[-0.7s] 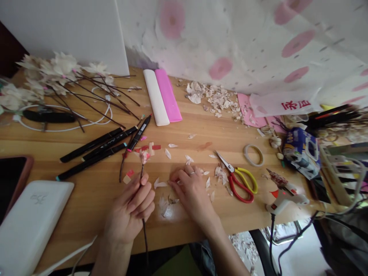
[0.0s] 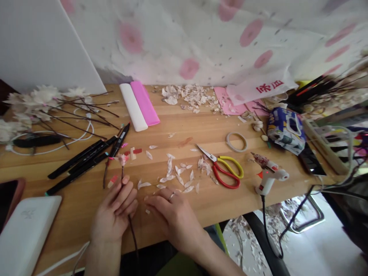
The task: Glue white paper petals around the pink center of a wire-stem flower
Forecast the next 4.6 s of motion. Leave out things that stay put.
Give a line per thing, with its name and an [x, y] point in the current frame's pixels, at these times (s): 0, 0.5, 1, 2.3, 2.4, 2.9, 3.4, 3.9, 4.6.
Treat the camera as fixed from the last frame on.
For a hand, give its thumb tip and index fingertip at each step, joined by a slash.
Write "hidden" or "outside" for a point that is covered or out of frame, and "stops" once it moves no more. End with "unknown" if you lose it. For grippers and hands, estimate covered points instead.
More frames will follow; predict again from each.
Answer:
pink and white paper flower on wire stem: [122, 168] [141, 170] [144, 171] [155, 174] [164, 174] [176, 183] [176, 184] [176, 184] [174, 182]
white paper petal: [148, 211] [162, 209] [165, 208] [221, 179] [214, 181] [193, 189] [189, 188] [190, 189] [188, 187]
left hand: [127, 183]/[120, 186] [145, 187]/[138, 188] [146, 193]/[141, 193] [158, 195]/[155, 196] [165, 195]/[163, 198] [169, 200]/[180, 213] [168, 201]/[180, 214] [169, 200]/[178, 215] [166, 197]/[174, 212]
right hand: [149, 206]/[143, 207] [165, 211]/[155, 213] [164, 211]/[161, 214] [221, 178]/[222, 180] [216, 180]/[216, 182] [194, 187]/[193, 194] [195, 184]/[193, 191] [192, 180]/[189, 185] [191, 179]/[195, 170]

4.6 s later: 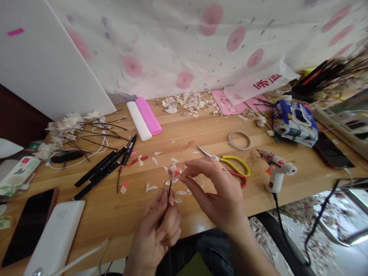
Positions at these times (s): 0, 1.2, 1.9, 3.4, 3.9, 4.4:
pink and white paper flower on wire stem: [171, 180] [170, 184] [168, 184] [180, 188] [163, 196] hidden
left hand: [166, 194]/[171, 205] [168, 201]/[168, 214] [164, 203]/[159, 216] [174, 205]/[181, 223] [162, 206]/[170, 216] unknown
right hand: [185, 175]/[183, 165] [183, 192]/[168, 188] [176, 200]/[161, 194] [188, 200]/[176, 197] [187, 207]/[183, 207] [185, 205]/[176, 192]

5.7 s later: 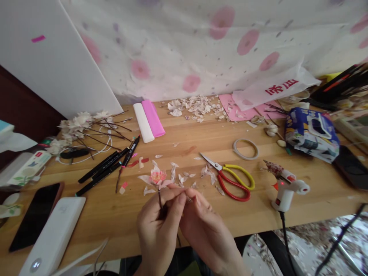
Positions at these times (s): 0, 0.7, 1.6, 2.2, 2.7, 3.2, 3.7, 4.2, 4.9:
pink and white paper flower on wire stem: [158, 185] [160, 178] [147, 190] [170, 185] [189, 200] [191, 201] [192, 204] [187, 201] [190, 198]
left hand: [181, 192]/[187, 192] [179, 191]/[177, 199] [176, 195]/[170, 214] [173, 195]/[177, 214] [186, 215]/[188, 235] [187, 216]/[194, 234] [185, 219]/[194, 238] [181, 217]/[191, 235] [184, 213]/[198, 232]
right hand: [195, 199]/[183, 191] [210, 197]/[202, 196] [210, 196]/[207, 196] [198, 197]/[200, 218] [186, 199]/[191, 202] [194, 200]/[198, 204] [187, 206]/[197, 207] [187, 212]/[193, 213] [187, 201]/[195, 208]

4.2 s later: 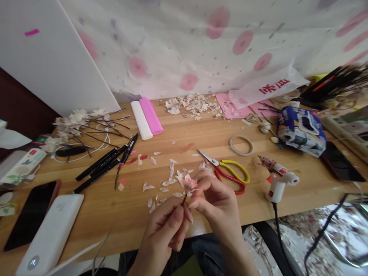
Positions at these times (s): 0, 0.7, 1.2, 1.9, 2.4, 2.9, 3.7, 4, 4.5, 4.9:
pink and white paper flower on wire stem: [187, 192] [190, 189] [189, 188] [191, 191] [195, 194] [187, 189] [187, 189] [184, 191] [174, 180] [191, 160]
left hand: [182, 207]/[191, 224] [184, 203]/[198, 220] [183, 201]/[195, 209] [182, 203]/[188, 207] [183, 205]/[187, 211] [179, 200]/[185, 207] [183, 201]/[190, 216] [181, 202]/[191, 214] [172, 188]/[175, 200] [189, 162]/[186, 173]
right hand: [187, 200]/[193, 203] [188, 191]/[194, 199] [181, 193]/[191, 199] [184, 195]/[197, 198] [186, 197]/[198, 201] [183, 196]/[194, 201] [181, 198]/[189, 197] [182, 205]/[183, 196] [201, 189]/[199, 194] [236, 171]/[235, 188]

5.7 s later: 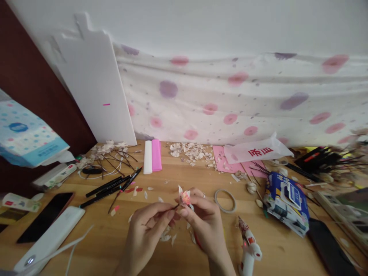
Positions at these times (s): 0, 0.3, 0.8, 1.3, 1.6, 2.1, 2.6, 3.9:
pink and white paper flower on wire stem: [183, 202] [177, 201] [144, 204] [108, 204] [102, 195] [116, 197] [136, 195] [142, 191]
left hand: [174, 209]/[177, 212] [168, 212]/[173, 212] [136, 213]/[138, 213] [109, 205]/[109, 202] [106, 196]/[113, 200] [122, 203]/[127, 205] [129, 198]/[134, 202] [135, 202]/[136, 199]
right hand: [177, 210]/[174, 207] [171, 206]/[171, 205] [132, 212]/[136, 209] [91, 206]/[97, 198] [85, 193]/[84, 188] [102, 189]/[101, 192] [145, 198]/[137, 195] [149, 195]/[141, 192]

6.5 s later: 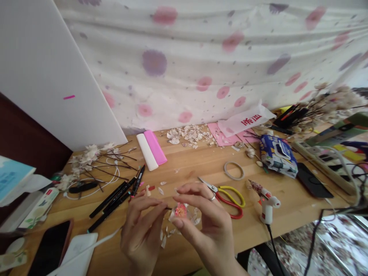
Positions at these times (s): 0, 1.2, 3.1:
pink and white paper flower on wire stem: [179, 211] [171, 200] [152, 184]
left hand: [159, 209]/[168, 206] [156, 208]/[160, 206] [156, 191]/[158, 189]
right hand: [170, 217]/[173, 199] [168, 219]/[157, 206] unknown

